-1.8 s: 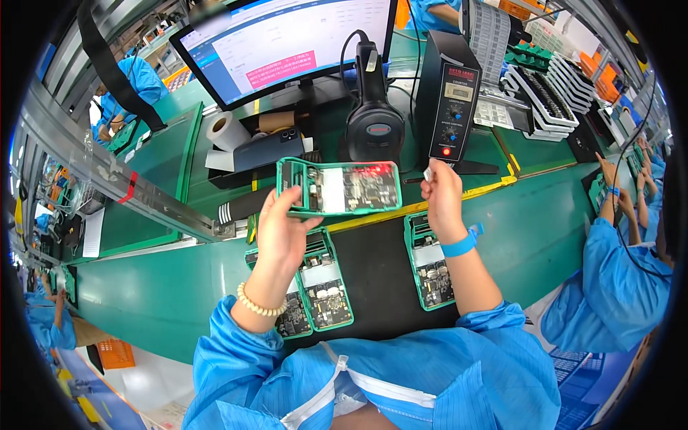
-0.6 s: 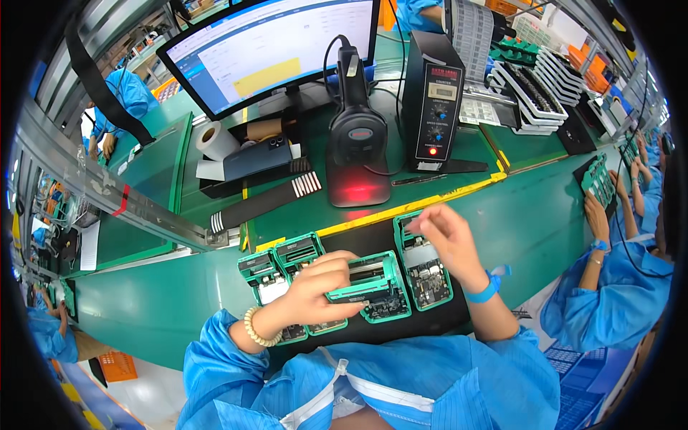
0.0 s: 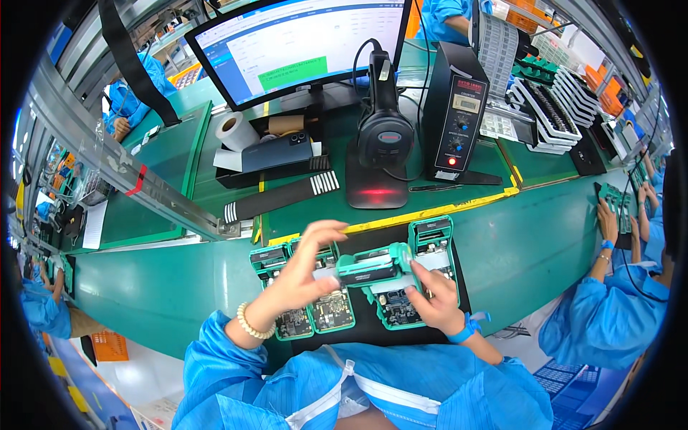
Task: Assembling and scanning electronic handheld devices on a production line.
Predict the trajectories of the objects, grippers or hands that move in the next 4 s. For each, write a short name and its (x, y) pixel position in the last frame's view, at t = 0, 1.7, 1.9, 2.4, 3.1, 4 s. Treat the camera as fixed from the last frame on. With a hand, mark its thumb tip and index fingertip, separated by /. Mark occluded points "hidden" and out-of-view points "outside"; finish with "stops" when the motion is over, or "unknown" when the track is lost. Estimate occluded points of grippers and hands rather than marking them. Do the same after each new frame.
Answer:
green handheld device housing: (327, 288) (354, 263) (337, 285) (338, 285) (340, 269) (366, 240)
green handheld device housing: (383, 282) (436, 259) stops
left hand: (341, 281)/(342, 236) (331, 221)/(328, 208) (321, 251)/(318, 235) (320, 252)/(318, 238) (304, 235)/(307, 220) (335, 203)/(330, 192)
right hand: (408, 290)/(411, 262) (446, 264)/(460, 240) stops

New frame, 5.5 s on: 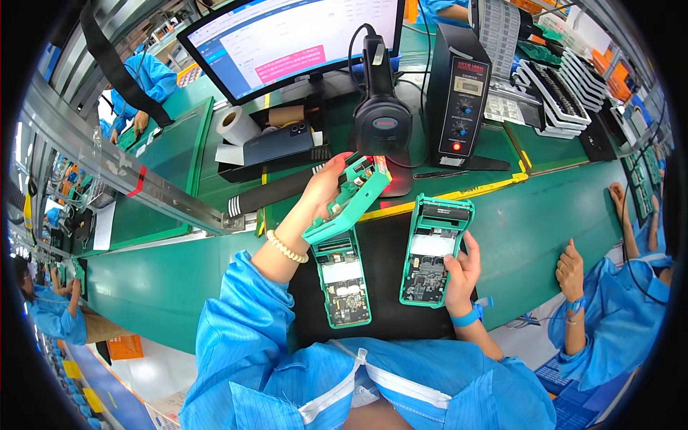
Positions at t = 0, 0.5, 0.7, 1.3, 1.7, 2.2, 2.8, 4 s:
green handheld device housing: (348, 200) (278, 278) (284, 292) (292, 285) stops
green handheld device housing: (434, 252) (431, 252) (427, 253) (387, 224) (388, 207) (384, 266) stops
green handheld device housing: hidden hidden hidden (437, 275) (437, 275) (437, 275) (443, 257) (337, 199)
small white barcode label: hidden hidden hidden hidden hidden hidden (499, 115) (412, 199)
left hand: (341, 155)/(356, 154) (251, 233)/(258, 220) (267, 254)/(267, 239) (276, 252)/(275, 236) (277, 253)/(277, 237) (276, 253)/(276, 239) (431, 228)/(419, 214) (307, 215)/(301, 223)
right hand: (447, 257)/(461, 229) (445, 257)/(459, 227) (443, 256)/(457, 226) (401, 218)/(405, 187) (401, 198)/(408, 165) (406, 261)/(413, 237) (497, 117)/(492, 125) (402, 212)/(408, 203)

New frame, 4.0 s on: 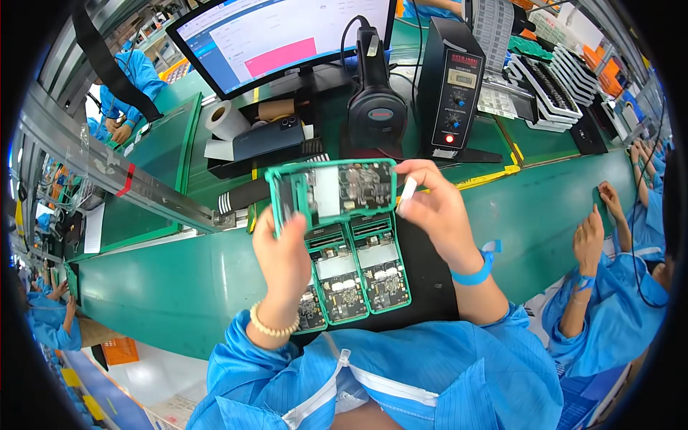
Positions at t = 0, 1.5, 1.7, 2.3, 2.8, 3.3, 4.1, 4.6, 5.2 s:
green handheld device housing: (307, 304) (383, 259) (491, 231) (518, 223) hidden hidden hidden hidden hidden
green handheld device housing: (339, 274) (429, 247) (522, 223) (536, 220) hidden hidden hidden hidden hidden
green handheld device housing: (380, 263) (468, 237) (543, 216) (553, 216) hidden hidden hidden hidden hidden
green handheld device housing: (334, 192) (502, 234) (562, 210) (570, 210) hidden hidden hidden hidden hidden
black mat: (426, 285) (481, 295) (525, 275) (555, 270) hidden hidden hidden hidden hidden
left hand: (300, 210)/(294, 219) (345, 277)/(350, 258) (450, 232)/(455, 227) (239, 280)/(241, 275) (176, 318)/(157, 318) (176, 319)/(161, 316) (179, 318)/(170, 317) (174, 314)/(165, 316) (151, 311)/(135, 311)
right hand: (397, 205)/(403, 196) (416, 303)/(419, 293) (404, 312)/(405, 311) (386, 308)/(381, 307) (318, 315)/(312, 316) (309, 319)/(304, 317) (311, 314)/(305, 312) (310, 310)/(303, 308) (315, 311)/(304, 297)

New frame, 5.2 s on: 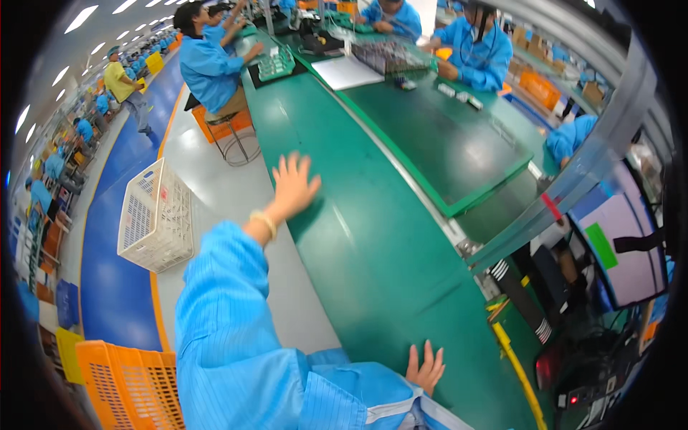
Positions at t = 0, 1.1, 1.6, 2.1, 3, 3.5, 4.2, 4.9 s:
black mat: (276, 76) hidden hidden hidden (348, 319) (390, 397) (383, 366) (383, 366)
green handheld device housing: hidden hidden hidden hidden (376, 228) (443, 335) (446, 342) (446, 342)
green handheld device housing: hidden hidden hidden hidden (396, 268) (455, 373) (460, 379) (460, 379)
green handheld device housing: hidden hidden hidden hidden (421, 304) (471, 398) (474, 405) (474, 405)
green handheld device housing: hidden hidden hidden hidden (442, 343) (484, 424) stops
black and white striped strip: hidden hidden hidden hidden (409, 281) (416, 316) (350, 188) (349, 139)
right hand: (403, 365)/(414, 351) (383, 404)/(417, 383) (394, 416)/(426, 390) (374, 409)/(418, 385) (448, 359)/(452, 345) outside/(501, 419) outside/(496, 426) outside

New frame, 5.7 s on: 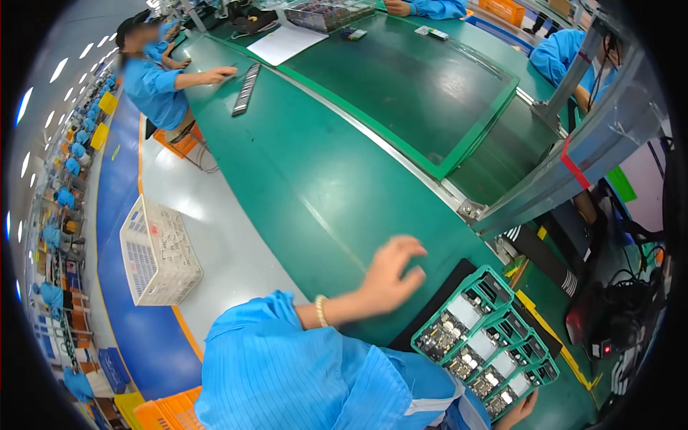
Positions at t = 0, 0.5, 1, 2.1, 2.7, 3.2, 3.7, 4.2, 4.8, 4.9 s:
black mat: (409, 339) (409, 339) (429, 387) (444, 396) (449, 392) stops
green handheld device housing: (462, 314) (467, 318) (467, 324) (473, 331) (473, 337) (473, 337) (473, 337) (479, 340) (507, 359) (547, 351)
green handheld device housing: (486, 346) (486, 346) (491, 351) (500, 355) (502, 364) stops
small white barcode label: hidden hidden hidden hidden hidden hidden hidden hidden (592, 352) (578, 315)
left hand: (418, 271)/(419, 249) (443, 327)/(455, 293) (450, 328)/(464, 300) (465, 303)/(470, 273) (460, 319)/(466, 283) (452, 315)/(465, 284) (454, 316)/(464, 287) (483, 294)/(496, 276) (456, 344)/(448, 327) (507, 313)/(506, 297)
right hand: (527, 391)/(533, 385) (528, 390)/(538, 377) (524, 387)/(538, 374) (527, 384)/(542, 372) (532, 379)/(541, 370) (527, 379)/(534, 373) (523, 379)/(537, 370) (611, 366)/(608, 361) (609, 347)/(600, 350) (585, 324)/(580, 320)

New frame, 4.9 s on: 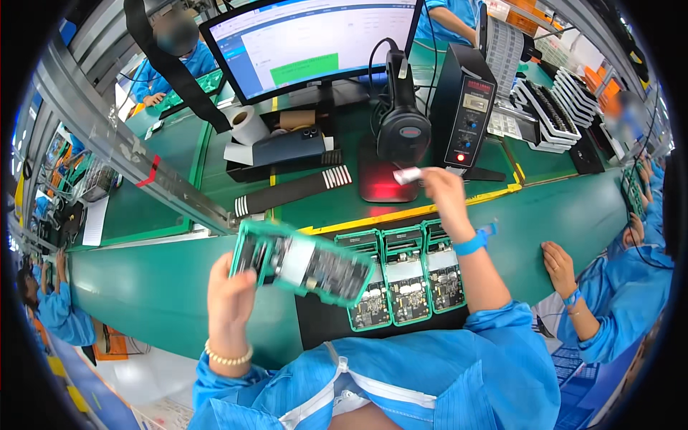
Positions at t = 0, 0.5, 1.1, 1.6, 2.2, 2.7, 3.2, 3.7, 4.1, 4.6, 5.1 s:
green handheld device housing: (303, 264) (355, 183) (366, 279) (339, 311) (291, 303) (332, 254) (340, 218) (360, 192) (299, 291) (308, 306) (308, 306)
small white barcode label: (407, 175) (479, 217) (397, 295) hidden hidden (348, 199) (364, 177) hidden hidden hidden hidden
left hand: (257, 271)/(255, 260) (319, 185)/(314, 190) (359, 323)/(357, 322) (339, 339)/(304, 330) (249, 265)/(245, 241) (307, 195)/(345, 194) (325, 175)/(348, 182) (357, 164)/(379, 173) (284, 247)/(287, 237) (308, 259)/(297, 239) (362, 307)/(352, 291)
right hand: (424, 172)/(417, 174) (482, 205)/(482, 213) (383, 328)/(411, 280) (364, 343)/(355, 284) (507, 152)/(507, 151) (499, 126)/(495, 135) (501, 129)/(498, 139) (499, 128)/(497, 139) (502, 132)/(499, 140) stops

